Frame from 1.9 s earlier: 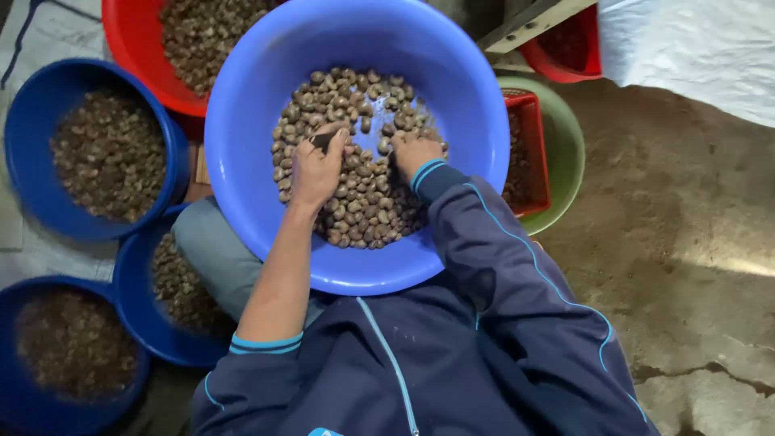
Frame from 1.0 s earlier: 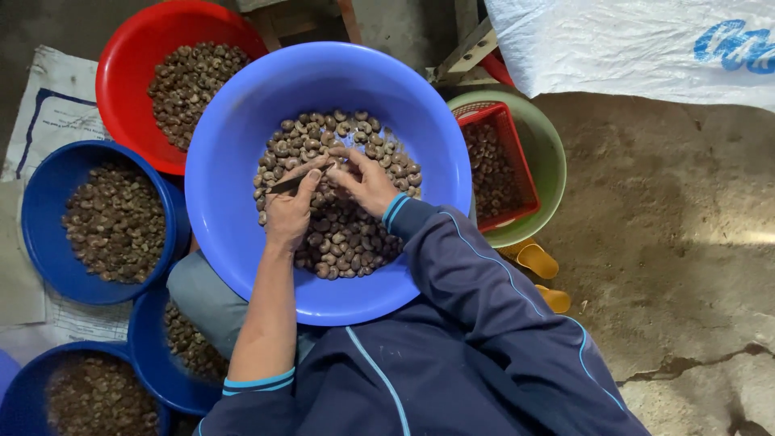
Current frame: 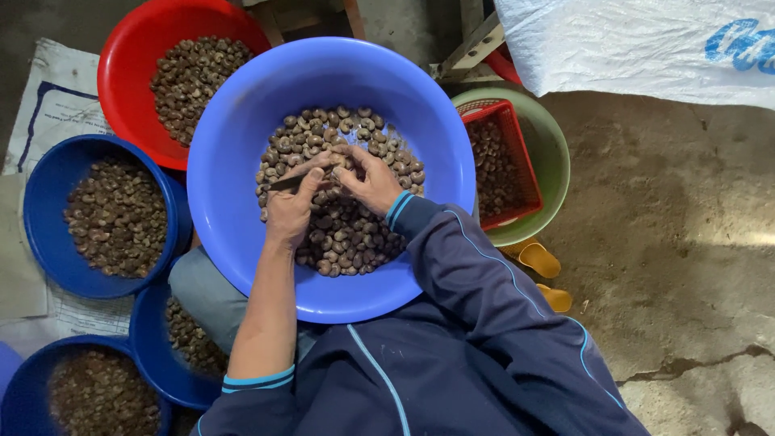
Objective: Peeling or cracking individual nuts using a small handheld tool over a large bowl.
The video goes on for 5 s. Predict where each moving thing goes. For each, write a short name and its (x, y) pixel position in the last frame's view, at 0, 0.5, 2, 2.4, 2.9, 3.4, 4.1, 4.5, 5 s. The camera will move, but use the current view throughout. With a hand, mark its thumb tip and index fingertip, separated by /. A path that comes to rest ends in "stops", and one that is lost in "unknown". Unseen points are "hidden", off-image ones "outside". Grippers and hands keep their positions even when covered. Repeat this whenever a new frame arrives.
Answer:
left hand: (319, 168)/(326, 161) (318, 168)/(324, 159) (315, 170)/(324, 158) (303, 166)/(309, 160) (308, 169)/(314, 168) (306, 172)/(310, 162) (311, 171)/(316, 168) (307, 167)/(311, 161) (307, 165)/(313, 158)
right hand: (340, 169)/(336, 151) (333, 175)/(333, 150) (342, 163)/(329, 156) (454, 143)/(453, 134) (361, 179)/(357, 168) (338, 210)/(335, 200) (338, 229)/(333, 210) (328, 219)/(327, 208) (336, 151)/(335, 149)

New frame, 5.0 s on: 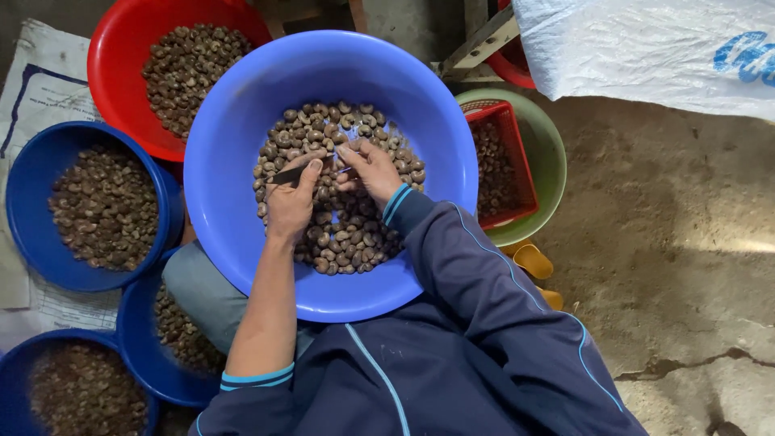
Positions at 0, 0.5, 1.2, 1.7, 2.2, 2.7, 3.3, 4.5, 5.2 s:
brown cashew nut: (338, 153) (331, 162) (325, 163) (331, 159) (334, 160) (343, 145) hidden hidden hidden
right hand: (342, 149)/(340, 148) (336, 163)/(336, 151) (337, 163)/(339, 149) (336, 163)/(339, 153) (339, 160)/(335, 153) (352, 148)/(354, 144) (479, 141)/(481, 132) (341, 161)/(342, 142) (340, 167)/(342, 145)

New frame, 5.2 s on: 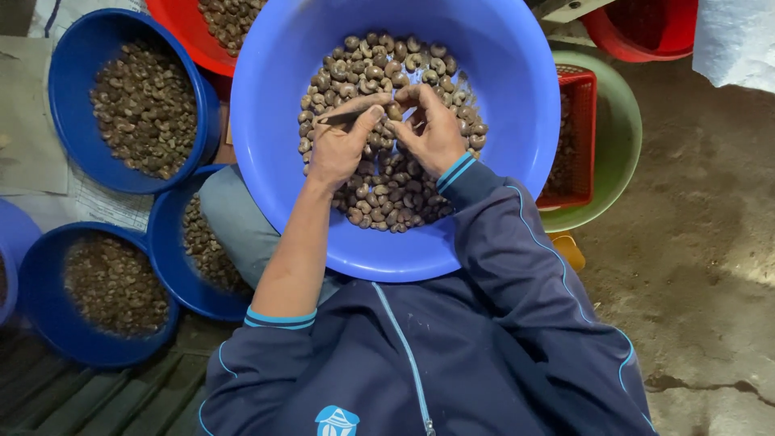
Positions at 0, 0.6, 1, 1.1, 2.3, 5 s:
small dark knife: (343, 119) (351, 122) (352, 121) (352, 121) (337, 111) (373, 150)
left hand: (377, 109)/(387, 99) (386, 118)/(392, 109) (385, 117)/(389, 109) (387, 117)/(391, 109) (365, 105)/(368, 94) (386, 144)/(389, 138)
right hand: (392, 121)/(400, 96) (398, 120)/(401, 97) (400, 120)/(397, 100) (400, 121)/(397, 101) (540, 120)/(549, 92) unknown

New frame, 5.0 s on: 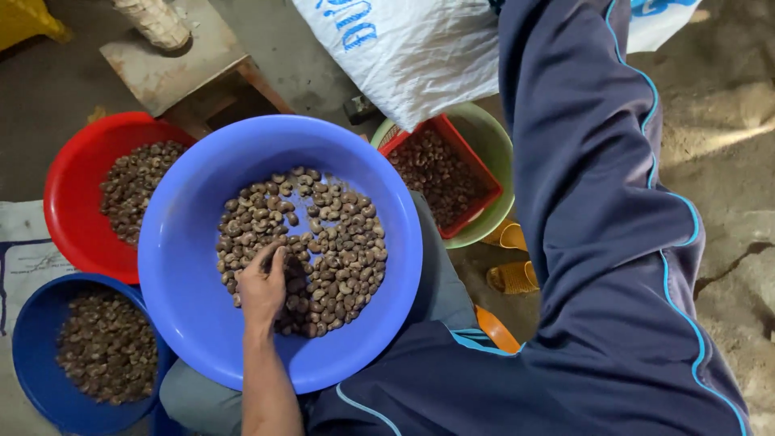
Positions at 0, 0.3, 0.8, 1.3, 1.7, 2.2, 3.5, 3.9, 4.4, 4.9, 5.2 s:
small dark knife: (269, 259) (277, 261) (292, 260) (192, 262) (225, 250) (243, 255) (226, 263) stops
left hand: (274, 250)/(278, 242) (283, 256)/(285, 251) (291, 274)/(293, 258) (221, 247)/(229, 240) (239, 239)/(252, 236) (258, 236)/(260, 227) (247, 229)/(264, 241) (250, 238)/(255, 227) stops

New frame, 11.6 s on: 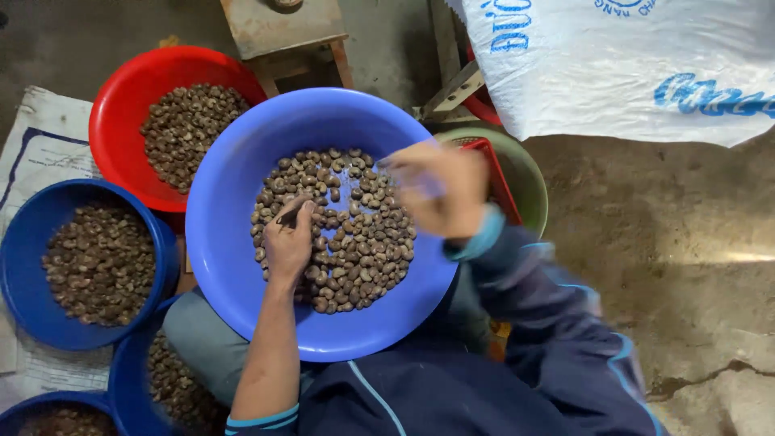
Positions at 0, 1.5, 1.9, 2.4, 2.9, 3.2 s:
left hand: (305, 205)/(307, 196) (323, 209)/(325, 201) (320, 206)/(326, 198) stops
right hand: (398, 188)/(400, 181) (335, 210)/(330, 193) stops

